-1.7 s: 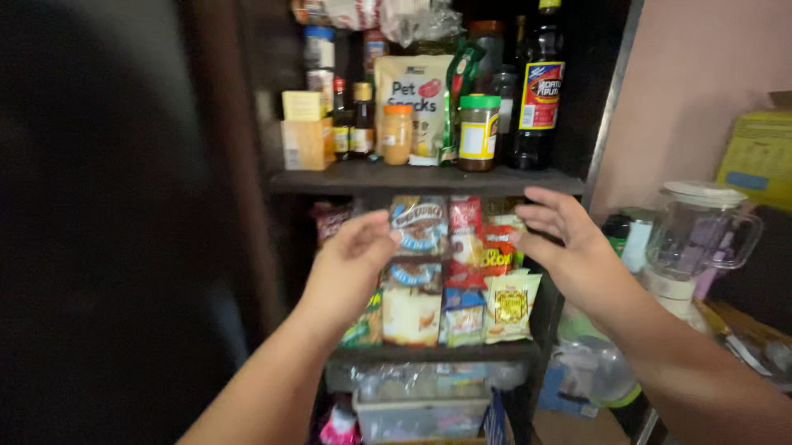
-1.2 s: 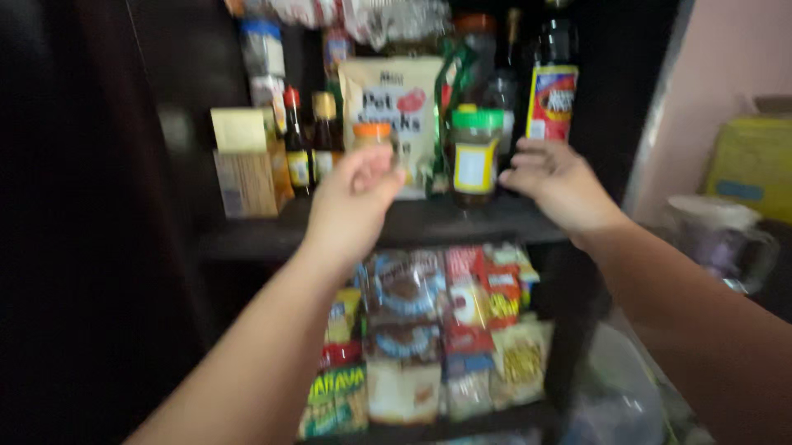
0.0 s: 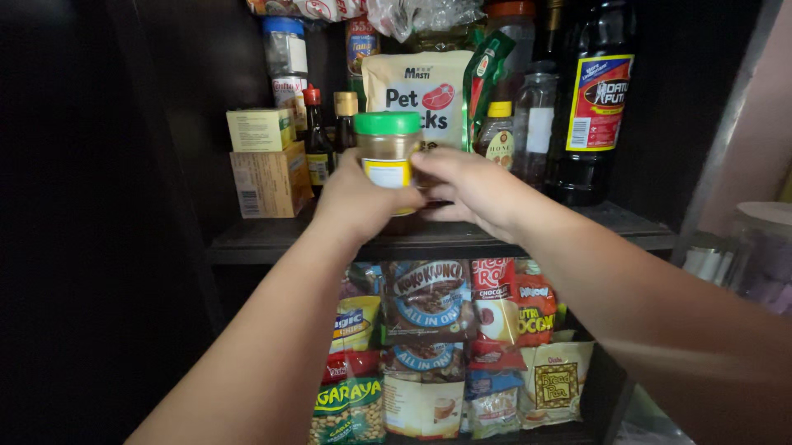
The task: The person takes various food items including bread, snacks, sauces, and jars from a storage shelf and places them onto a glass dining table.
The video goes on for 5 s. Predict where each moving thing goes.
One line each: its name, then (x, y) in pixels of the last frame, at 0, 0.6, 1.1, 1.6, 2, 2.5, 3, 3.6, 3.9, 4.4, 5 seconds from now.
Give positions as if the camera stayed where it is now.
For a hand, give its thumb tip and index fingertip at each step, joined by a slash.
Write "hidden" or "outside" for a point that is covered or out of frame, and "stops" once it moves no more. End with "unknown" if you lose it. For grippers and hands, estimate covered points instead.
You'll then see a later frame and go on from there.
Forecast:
green-lidded jar with yellow label: (387, 163) (372, 152) (374, 145) (517, 229) (751, 335) hidden hidden hidden hidden hidden hidden
small orange-lidded jar: hidden (412, 148) (483, 177) (758, 322) hidden hidden hidden hidden hidden hidden hidden
left hand: (420, 200)/(377, 157) (406, 184)/(359, 146) (417, 177)/(372, 132) (622, 322)/(559, 229) outside unknown
right hand: (421, 157)/(407, 159) (392, 159)/(428, 125) (459, 185)/(506, 103) (739, 346)/(781, 270) unknown

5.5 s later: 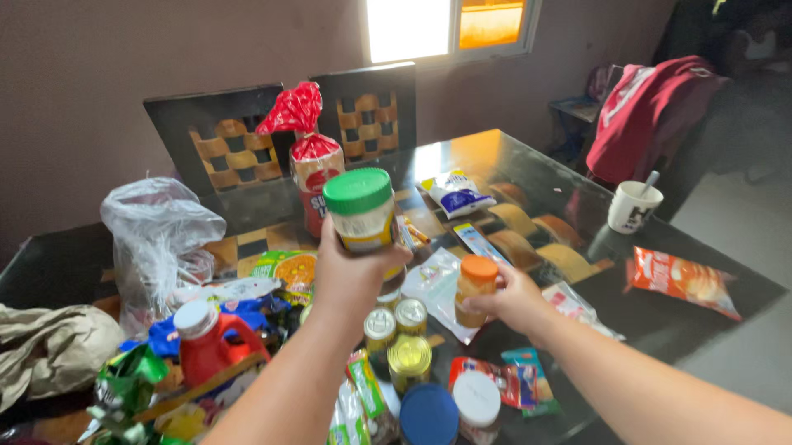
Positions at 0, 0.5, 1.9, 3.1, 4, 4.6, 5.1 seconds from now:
green-lidded jar with yellow label: (365, 225) (413, 220) (429, 228) (416, 271) (413, 268) (413, 268) hidden
small orange-lidded jar: (476, 292) (455, 288) hidden (428, 238) (428, 238) (428, 238) hidden
left hand: (405, 250)/(367, 209) (461, 239)/(423, 209) (465, 246)/(429, 214) (425, 245)/(391, 227) (401, 222)/(386, 207) outside unknown
right hand: (464, 304)/(470, 273) (451, 295)/(453, 276) (442, 243)/(426, 224) (417, 285)/(421, 252) (423, 251)/(412, 219) (158, 428)/(94, 340) unknown

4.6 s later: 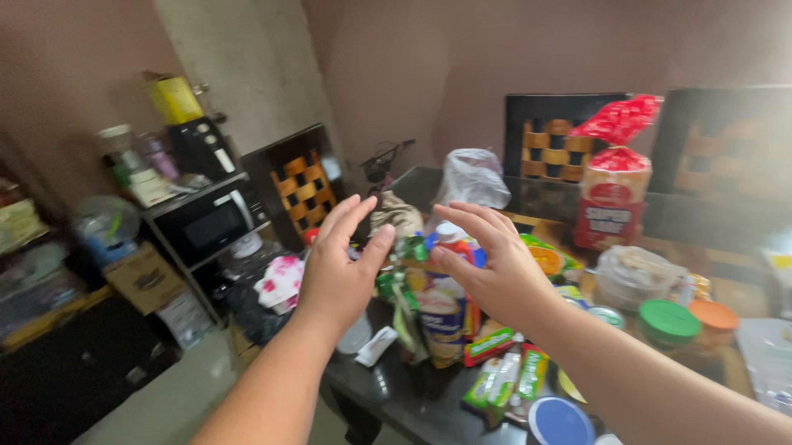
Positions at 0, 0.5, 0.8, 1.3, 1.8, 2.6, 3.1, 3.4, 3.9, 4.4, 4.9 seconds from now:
left hand: (389, 232)/(373, 201) outside outside outside outside outside outside outside outside outside outside
right hand: (439, 256)/(440, 210) (83, 306)/(99, 249) outside outside outside outside outside outside outside outside outside

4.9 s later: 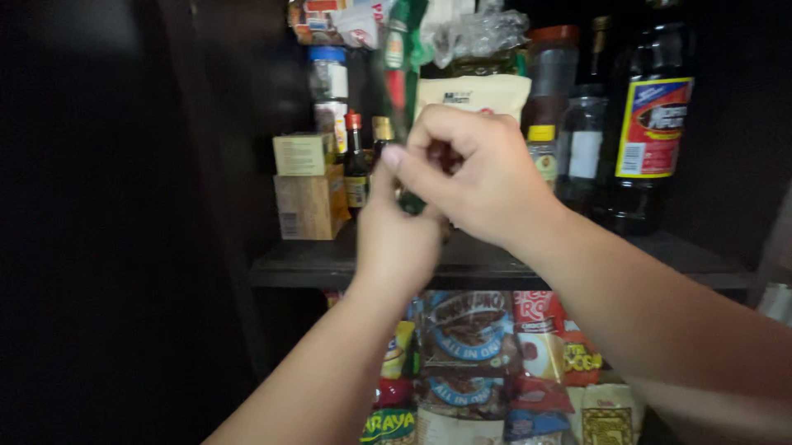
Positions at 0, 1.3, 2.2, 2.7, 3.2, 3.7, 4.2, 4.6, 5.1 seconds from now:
green spouted ketchup pouch: (400, 96) (240, 146) hidden hidden hidden hidden hidden hidden hidden
stacked yellow and tan small boxes: (308, 189) (338, 186) (429, 188) (782, 269) hidden hidden hidden hidden hidden
left hand: (445, 191)/(405, 150) (333, 204)/(286, 164) (401, 241)/(356, 186) (670, 328)/(588, 240) outside unknown
right hand: (404, 165)/(429, 171) (340, 202)/(353, 127) (427, 217)/(478, 90) (689, 298)/(791, 114) unknown

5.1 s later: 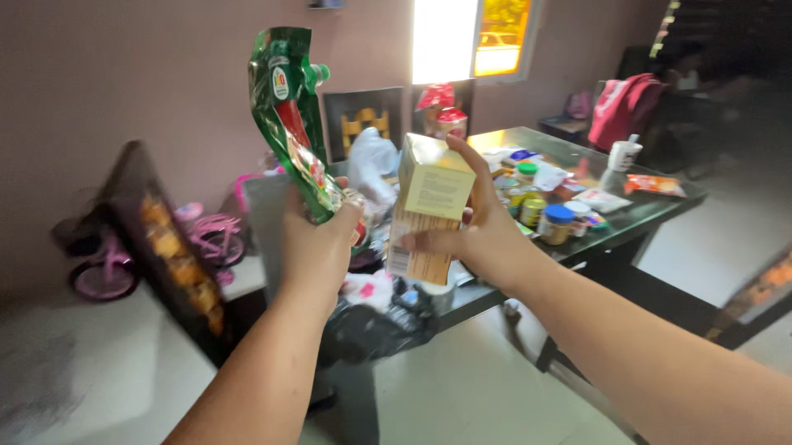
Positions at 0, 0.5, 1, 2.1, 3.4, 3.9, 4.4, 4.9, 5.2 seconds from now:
green spouted ketchup pouch: (297, 133) (447, 74) (538, 60) (570, 145) (573, 155) (573, 155) hidden hidden hidden
stacked yellow and tan small boxes: (429, 211) (522, 166) (587, 142) (585, 160) (577, 163) (577, 163) hidden hidden hidden
left hand: (358, 203)/(338, 182) (472, 118)/(455, 104) (549, 99)/(534, 91) (567, 156)/(566, 168) (564, 161)/(541, 166) (567, 112)/(561, 112) (565, 134)/(548, 126) (616, 271)/(570, 278) (537, 377)/(473, 422)
right hand: (415, 250)/(453, 144) (510, 191)/(536, 122) (579, 155)/(601, 111) (582, 170)/(588, 143) (579, 175)/(567, 146) (575, 113)/(568, 110) (552, 131)/(555, 144) (579, 235)/(544, 204) (482, 286)/(435, 270)

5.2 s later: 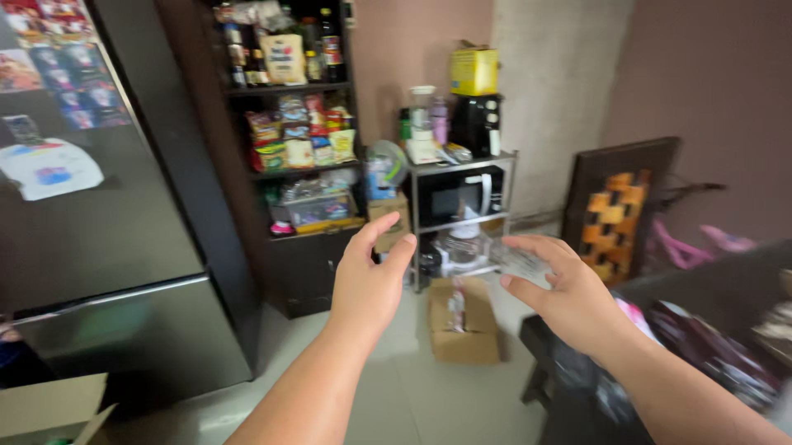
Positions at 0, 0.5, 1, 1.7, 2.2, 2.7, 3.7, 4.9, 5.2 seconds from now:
large dark soy sauce bottle with yellow cap: (330, 48) (330, 48) (330, 48) (330, 48) (330, 48) (348, 42) (311, 45) stops
left hand: (410, 242)/(396, 220) (366, 172)/(352, 160) (318, 120)/(306, 114) (318, 94)/(309, 88) (313, 73)/(303, 65) (303, 57)/(297, 48) (319, 58)/(301, 40) stops
right hand: (507, 281)/(507, 243) (416, 191)/(411, 166) (358, 142)/(364, 118) (356, 107)/(363, 90) (348, 64)/(359, 48) (339, 24)/outside (306, 32)/(321, 11) (332, 65)/(339, 59) (334, 56)/(339, 56)

